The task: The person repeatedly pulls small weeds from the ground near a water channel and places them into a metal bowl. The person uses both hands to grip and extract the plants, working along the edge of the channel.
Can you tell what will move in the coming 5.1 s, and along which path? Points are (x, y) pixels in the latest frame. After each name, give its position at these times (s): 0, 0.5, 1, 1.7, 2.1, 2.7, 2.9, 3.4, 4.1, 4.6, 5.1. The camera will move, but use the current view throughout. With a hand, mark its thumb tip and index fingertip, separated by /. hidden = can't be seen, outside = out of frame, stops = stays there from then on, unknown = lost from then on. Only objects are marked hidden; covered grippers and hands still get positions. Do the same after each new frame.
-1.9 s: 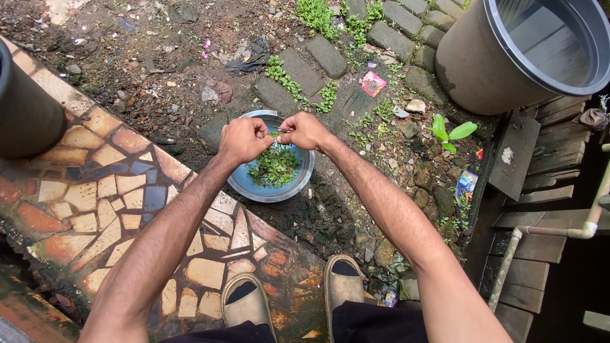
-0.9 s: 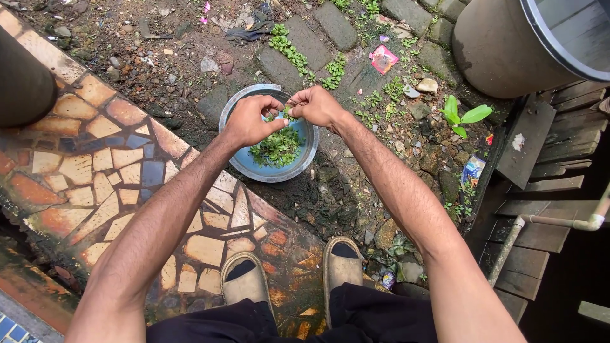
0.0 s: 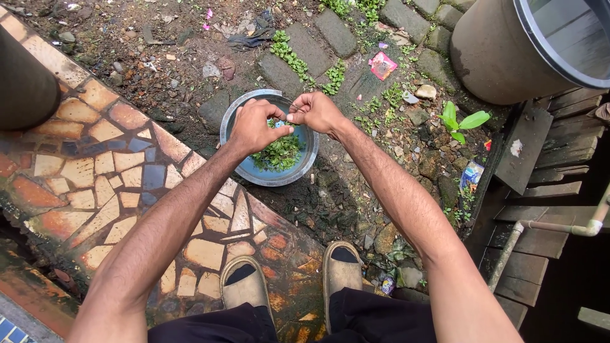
round metal bowl with blue inside: (270, 139) (270, 139) (270, 139) (270, 139) (270, 139) (270, 139) (270, 139) (270, 139) (263, 139) (307, 120) (361, 95)
thin metal digging pick: (296, 110) (291, 108) (295, 106) (294, 107) (301, 105) (356, 107) (380, 110) hidden hidden hidden (499, 171)
left hand: (290, 129)/(283, 120) (283, 126)/(278, 126) (264, 122)/(265, 116) (281, 122)/(275, 124) (273, 119)/(266, 122) (329, 128)/(315, 129) (333, 131)/(316, 133) (275, 153)/(264, 157) (245, 143)/(215, 116) (261, 126)/(259, 110) (320, 99)/(322, 83)
right hand: (286, 118)/(289, 110) (282, 122)/(284, 113) (288, 117)/(289, 109) (283, 117)/(284, 108) (291, 116)/(293, 109) (348, 116)/(348, 114) (372, 119)/(372, 116) (325, 148)/(316, 142) (309, 159)/(312, 151) (356, 131)/(362, 126) (488, 173)/(488, 175)

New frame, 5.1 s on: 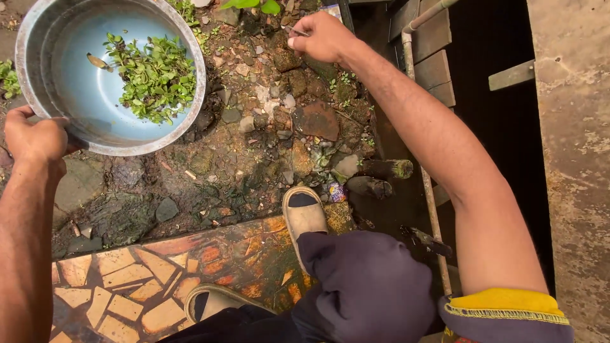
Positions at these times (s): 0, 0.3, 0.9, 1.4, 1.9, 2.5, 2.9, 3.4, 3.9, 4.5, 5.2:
round metal bowl with blue inside: (111, 70) (137, 70) (180, 81) (229, 71) (249, 72) (238, 70) stops
thin metal digging pick: (295, 31) (315, 42) (343, 59) (395, 114) (425, 175) (402, 184) (397, 182) (392, 180) (393, 172) (395, 161) (384, 113)
left hand: (64, 125)/(42, 108) (99, 117)/(82, 102) (132, 97)/(132, 107) (193, 79)/(195, 82) (247, 70)/(245, 60) (363, 154)/(367, 148) (358, 162)/(362, 152) (357, 158)/(356, 157) (354, 159)/(354, 155) (353, 159)/(353, 154) (357, 115)/(357, 111)
right hand: (288, 43)/(292, 45) (327, 56)/(327, 57) (351, 62)/(344, 55) (403, 117)/(399, 117) (430, 183)/(430, 182) (406, 191)/(403, 189) (385, 188)/(382, 182) (393, 181)/(390, 180) (392, 180)/(390, 179) (398, 167)/(396, 166) (390, 117)/(389, 117)

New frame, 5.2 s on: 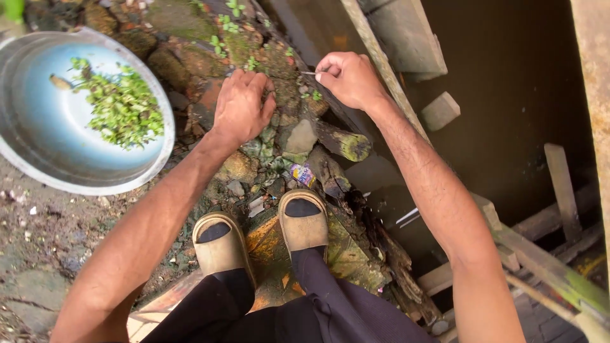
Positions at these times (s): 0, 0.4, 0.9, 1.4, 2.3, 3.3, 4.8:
thin metal digging pick: (308, 73) (220, 73) (182, 95) (192, 87) (335, 102) hidden hidden
left hand: (269, 97)/(267, 89) (130, 102)/(136, 101) (111, 138)/(112, 129) (149, 115)/(139, 128) (306, 104)/(305, 102) (309, 109)/(311, 101) (310, 109)/(315, 96)
right hand: (318, 76)/(317, 75) (231, 72)/(232, 71) (192, 96)/(193, 92) (203, 86)/(201, 85) (342, 105)/(344, 105) (323, 101)/(335, 109) (322, 100)/(335, 111)

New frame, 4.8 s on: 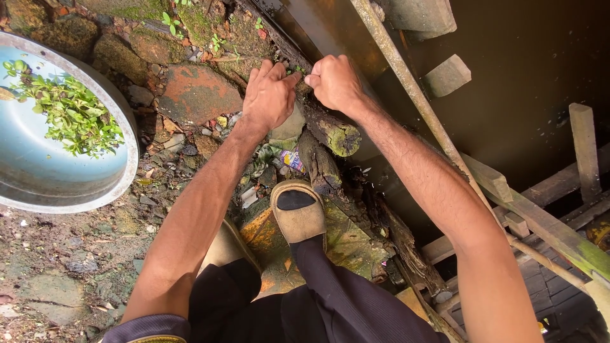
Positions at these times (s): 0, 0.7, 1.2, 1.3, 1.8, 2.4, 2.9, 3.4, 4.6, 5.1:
thin metal digging pick: hidden (316, 85) (315, 80) (312, 82) (311, 80) hidden hidden (311, 76) (277, 81) (136, 111)
tiny green weed seedling: (298, 70) (298, 70) (298, 70) (298, 70) (298, 70) (298, 70) (298, 70) (300, 71) (256, 88) (107, 139)
left hand: (291, 91)/(296, 74) (296, 83)/(291, 71) (299, 81)/(292, 76) (297, 81)/(292, 75) (292, 80)/(288, 80) (292, 79)/(289, 78) (294, 77)/(289, 77) (293, 78)/(288, 77) (253, 93)/(247, 96) (106, 143)/(111, 146)
right hand: (305, 78)/(320, 92) (327, 84)/(323, 92) (322, 82)/(328, 84) (322, 84)/(327, 94) (317, 80)/(323, 87) (313, 79)/(316, 82) (312, 76)/(314, 78) (318, 76)/(323, 80) (288, 78)/(298, 87) (154, 110)/(165, 116)

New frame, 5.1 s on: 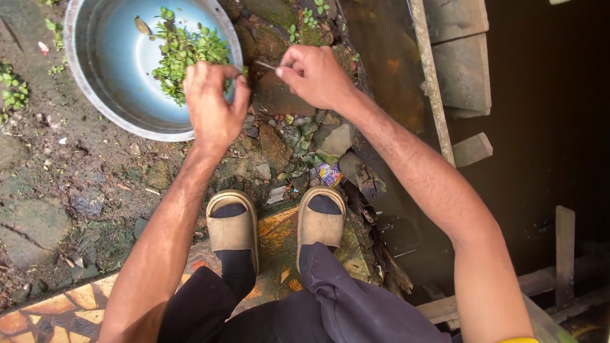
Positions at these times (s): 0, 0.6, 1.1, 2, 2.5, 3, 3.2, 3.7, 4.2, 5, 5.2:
thin metal digging pick: (267, 66) (202, 84) (255, 69) (241, 71) (375, 79) (386, 110) (378, 112) (377, 109) (379, 110) (377, 107) (377, 100)
tiny green weed seedling: (244, 72) (171, 100) hidden hidden hidden hidden hidden hidden hidden hidden hidden
left hand: (238, 77)/(235, 82) (173, 102)/(158, 103) (192, 80)/(192, 69) (188, 84)/(189, 100) (331, 75)/(326, 69) (356, 109)/(357, 104) (359, 112)/(357, 108) (367, 104)/(361, 103) (366, 106)/(359, 102) (362, 100)/(358, 100) (354, 95)/(349, 96)
right hand: (280, 71)/(284, 78) (208, 82)/(213, 85) (266, 71)/(273, 77) (256, 76)/(255, 76) (388, 83)/(382, 78) (397, 115)/(393, 124) (386, 115)/(386, 120) (381, 114)/(392, 123) (383, 114)/(390, 124) (383, 111)/(384, 113) (383, 104)/(384, 112)

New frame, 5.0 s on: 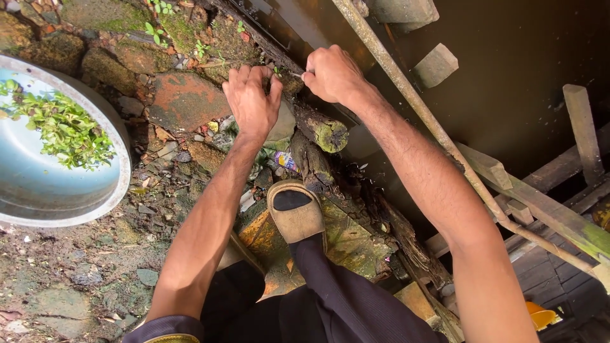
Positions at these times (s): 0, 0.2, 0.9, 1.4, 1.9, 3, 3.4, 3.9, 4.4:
thin metal digging pick: (296, 74) (287, 73) (129, 125) (155, 105) (255, 78) hidden hidden hidden (122, 166)
tiny green weed sprout: (277, 71) (263, 75) (63, 167) (62, 161) hidden hidden hidden hidden hidden
left hand: (274, 77)/(269, 78) (256, 82)/(251, 85) (50, 160)/(54, 170) (50, 163)/(48, 158) (199, 137)/(194, 141) (160, 194)/(160, 191) (160, 197)/(163, 193) (166, 194)/(166, 190) (111, 196)/(112, 208)
right hand: (304, 77)/(308, 77) (296, 74)/(302, 83) (142, 120)/(152, 122) (164, 101)/(169, 102) (266, 81)/(265, 81) (172, 173)/(170, 175) (167, 177)/(170, 178) (174, 172)/(174, 173) (142, 175)/(144, 170)

